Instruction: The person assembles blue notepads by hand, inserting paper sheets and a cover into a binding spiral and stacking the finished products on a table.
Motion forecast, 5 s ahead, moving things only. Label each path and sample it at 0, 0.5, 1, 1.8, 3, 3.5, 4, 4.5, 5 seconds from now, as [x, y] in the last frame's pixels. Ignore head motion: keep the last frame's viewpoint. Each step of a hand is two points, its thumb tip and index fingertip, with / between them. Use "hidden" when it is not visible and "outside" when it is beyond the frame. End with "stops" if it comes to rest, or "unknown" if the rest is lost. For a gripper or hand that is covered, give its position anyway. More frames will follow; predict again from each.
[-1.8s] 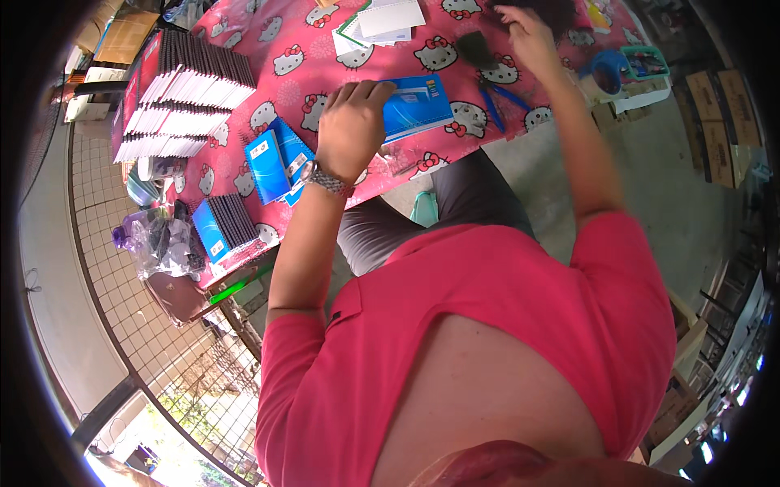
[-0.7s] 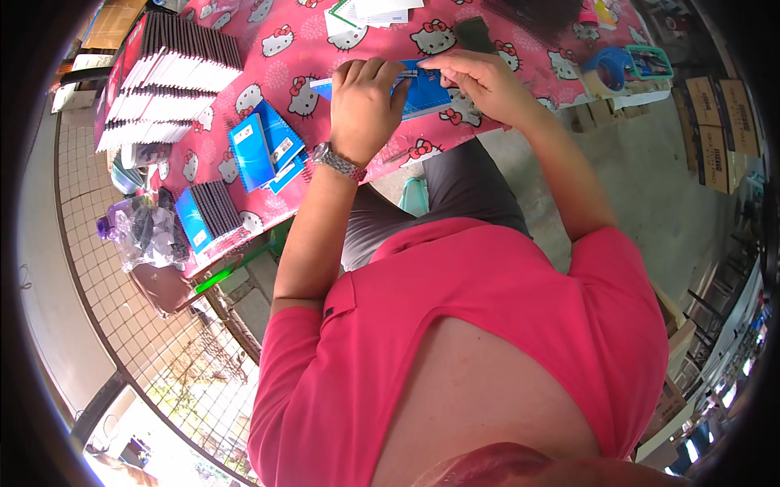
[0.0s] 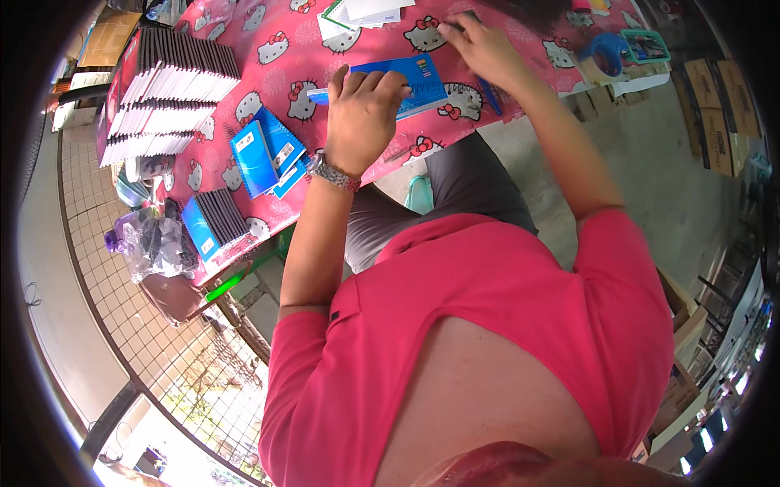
blue notepad: [366, 93] [366, 85] [379, 92] [389, 88] [379, 61] [254, 151] [262, 147] stops
blue notepad: [412, 85] [412, 85] [412, 85] [412, 85] [412, 85] [412, 85] [427, 75] [419, 67] [420, 70]
blue-handled pliers: [490, 93] [490, 93] [490, 93] [490, 93] [366, 121] [497, 86] [534, 83] stops
dark green rubber pad: [463, 24] [444, 15] [429, 48] [391, 42] [467, 33] stops
left hand: [406, 91]/[402, 76] [396, 92]/[381, 78] [397, 91]/[372, 71] [360, 81]/[348, 66] [340, 83]/[336, 73] [227, 114]/[231, 109] [411, 114]/[412, 97] [381, 79]/[390, 64] [400, 78]/[393, 67]
right hand: [440, 37]/[446, 28] [448, 26]/[442, 12] [431, 66]/[396, 52] [395, 52]/[372, 50] [374, 123]/[363, 93] [479, 93]/[482, 69] [498, 10]/[503, 5] [459, 39]/[449, 26] [437, 73]/[425, 62]

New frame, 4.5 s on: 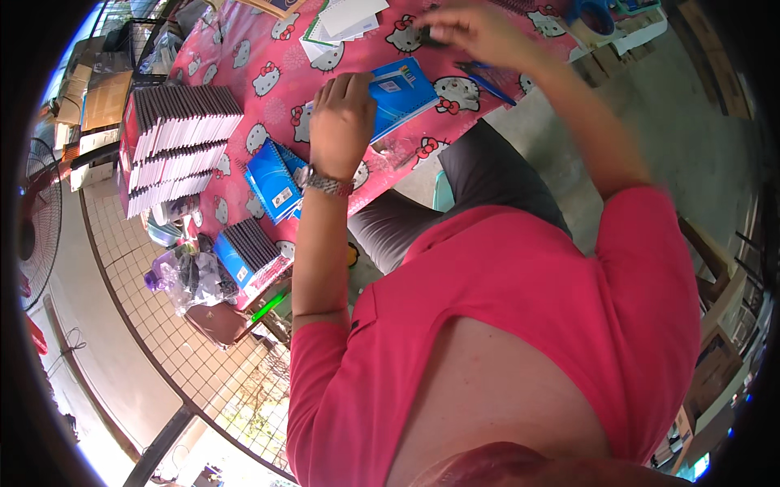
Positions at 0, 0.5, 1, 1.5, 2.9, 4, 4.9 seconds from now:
blue notepad: [375, 88] [377, 90] [366, 95] [373, 93] [379, 100] [372, 77] [268, 178]
blue-handled pliers: [484, 75] [484, 75] [484, 75] [484, 75] [484, 75] [371, 127] [476, 75]
dark green rubber pad: [433, 32] [433, 32] [433, 32] [433, 35] [379, 54] [446, 22] [446, 22]
left hand: [366, 93]/[371, 77] [385, 88]/[375, 79] [398, 91]/[394, 71] [391, 94]/[382, 82] [359, 95]/[349, 77] [338, 101]/[333, 94] [266, 200]/[253, 200]
right hand: [434, 33]/[421, 23] [419, 75]/[404, 68] [413, 86]/[410, 62] [432, 44]/[420, 24] [392, 55]/[353, 56] [389, 141]/[373, 101] [475, 33]/[479, 22]

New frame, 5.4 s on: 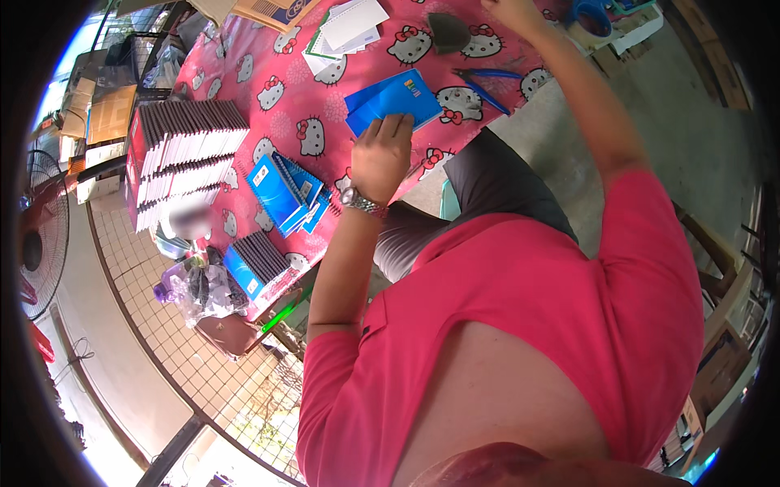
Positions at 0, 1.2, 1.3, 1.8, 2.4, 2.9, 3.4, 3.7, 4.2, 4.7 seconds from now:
blue notepad: [395, 106] [384, 102] [384, 102] [377, 107] [374, 110] [378, 110] [379, 106] [384, 93] [386, 105] [382, 94]
blue-handled pliers: [481, 83] [481, 83] [481, 83] [481, 83] [481, 83] [481, 83] [481, 83] [481, 83] [446, 117] [369, 144]
dark green rubber pad: [448, 32] [448, 32] [448, 32] [416, 71] [404, 65] [367, 87] [357, 76] [460, 24] stops
left hand: [406, 133]/[410, 116] [413, 102]/[402, 82] [413, 104]/[401, 86] [394, 110]/[374, 98] [398, 109]/[370, 94] [363, 110]/[346, 97] [361, 107]/[344, 95] [348, 95]/[342, 94] [358, 108]/[346, 104] [355, 114]/[347, 107]
right hand: outside [426, 87]/[411, 68] [419, 87]/[407, 71] [420, 69]/[401, 68] [415, 72]/[380, 71] [383, 73]/[355, 76] [371, 74]/[362, 68] [451, 35]/[459, 4] [453, 127]/[448, 85] [395, 155]/[374, 120]

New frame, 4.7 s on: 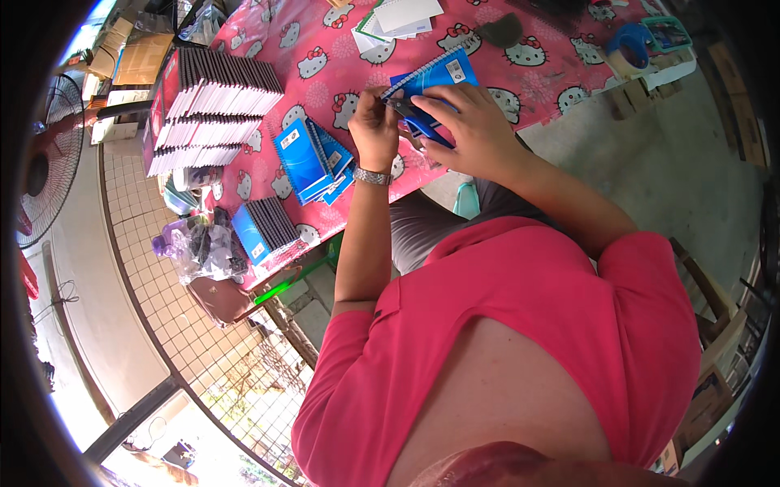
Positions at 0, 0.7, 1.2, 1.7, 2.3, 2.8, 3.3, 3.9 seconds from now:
blue notepad: [433, 78] [307, 152] stops
blue notepad: [462, 92] [462, 92] [455, 77] [452, 77] [447, 79] stops
blue-handled pliers: [417, 119] [526, 79] [555, 79] stops
dark green rubber pad: [500, 30] [500, 30] [500, 30] [500, 30] [500, 30] [500, 30] [500, 30] [482, 62]
left hand: [397, 96]/[390, 88] [278, 121]/[278, 117] [454, 120]/[453, 104] [408, 93]/[422, 83] [445, 95]/[432, 84] [447, 87]/[441, 69] [454, 96]/[450, 81] [449, 98]/[431, 83]
right hand: [433, 139]/[420, 101] [511, 88]/[512, 63] [535, 12]/[533, 9] [480, 69]/[469, 56] [480, 91]/[465, 76] [476, 83]/[458, 69] [467, 58]/[471, 46] [494, 85]/[454, 75]

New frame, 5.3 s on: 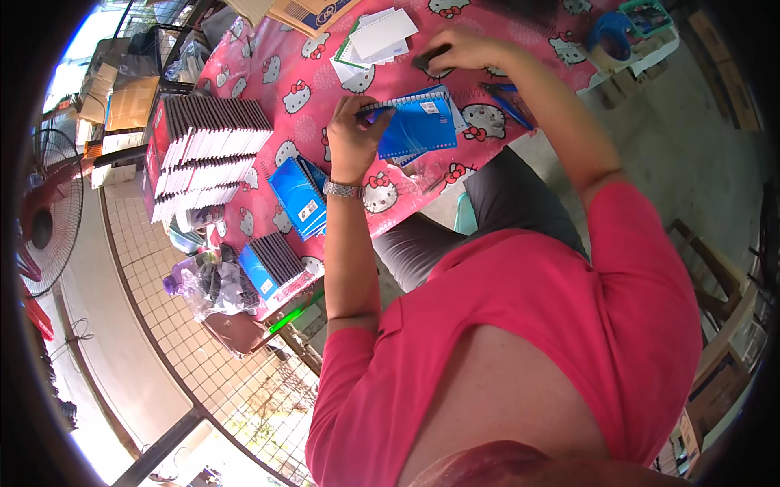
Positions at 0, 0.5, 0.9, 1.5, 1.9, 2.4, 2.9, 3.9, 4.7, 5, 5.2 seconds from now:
blue notepad: [412, 119] [399, 98] [403, 94] [296, 187] stops
blue notepad: [420, 139] [420, 139] [420, 139] [420, 139] [413, 125] [410, 116] [404, 124] [399, 120] [399, 118] [402, 122] [404, 127]
blue-handled pliers: [507, 99] [494, 119] [382, 151] [500, 96] [533, 97] stops
dark green rubber pad: [429, 58] [473, 48] stops
left hand: [390, 112]/[375, 100] [371, 109]/[369, 109] [370, 118]/[365, 110] [289, 212]/[277, 212] [431, 153]/[426, 132] [402, 124]/[400, 108] [421, 123]/[416, 109] [436, 108]/[418, 103] [438, 110]/[417, 105] [437, 117]/[422, 108] [434, 124]/[424, 110]
right hand: [443, 73]/[432, 54] [491, 130]/[495, 94] [405, 154]/[391, 117] [496, 92]/[495, 75] [503, 18]/[502, 12] [482, 87]/[474, 69] [454, 113]/[441, 91] [458, 104]/[439, 104] [451, 101]/[439, 94] [449, 114]/[438, 105] [449, 119]/[443, 102]

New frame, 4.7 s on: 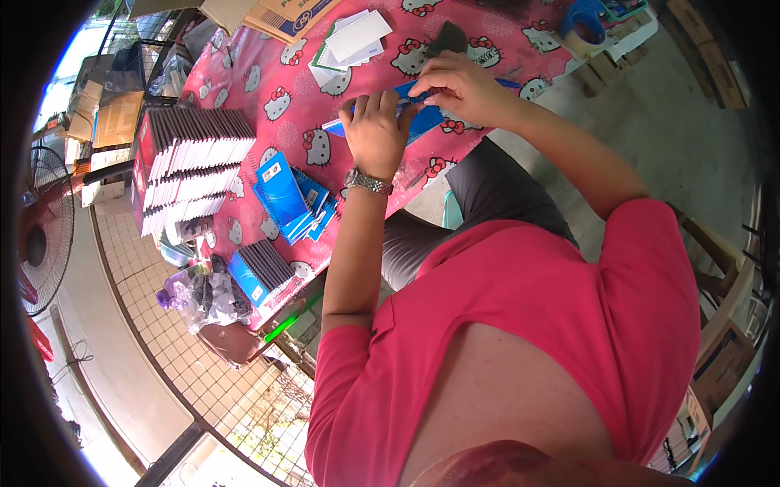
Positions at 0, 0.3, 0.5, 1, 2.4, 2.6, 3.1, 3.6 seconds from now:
blue notepad: [375, 114] [377, 118] [377, 124] [368, 124] [394, 121] [399, 105] [388, 101] [379, 99]
blue-handled pliers: [507, 84] [507, 84] [507, 84] [507, 84] [507, 84] [507, 84] [413, 134] [376, 156]
dark green rubber pad: [447, 39] [447, 39] [447, 39] [442, 47] [391, 89] [452, 39] stops
left hand: [415, 106]/[394, 102] [414, 113]/[398, 104] [411, 120]/[401, 106] [400, 120]/[383, 107] [376, 116]/[361, 105] [367, 109]/[357, 101] [362, 115]/[350, 110] [351, 125]/[344, 119]
right hand: [427, 95]/[414, 89] [425, 108]/[414, 100] [425, 113]/[418, 97] [440, 66]/[430, 46] [410, 93]/[385, 83] [446, 56]/[443, 24] [426, 144]/[416, 108] [379, 155]/[374, 135]

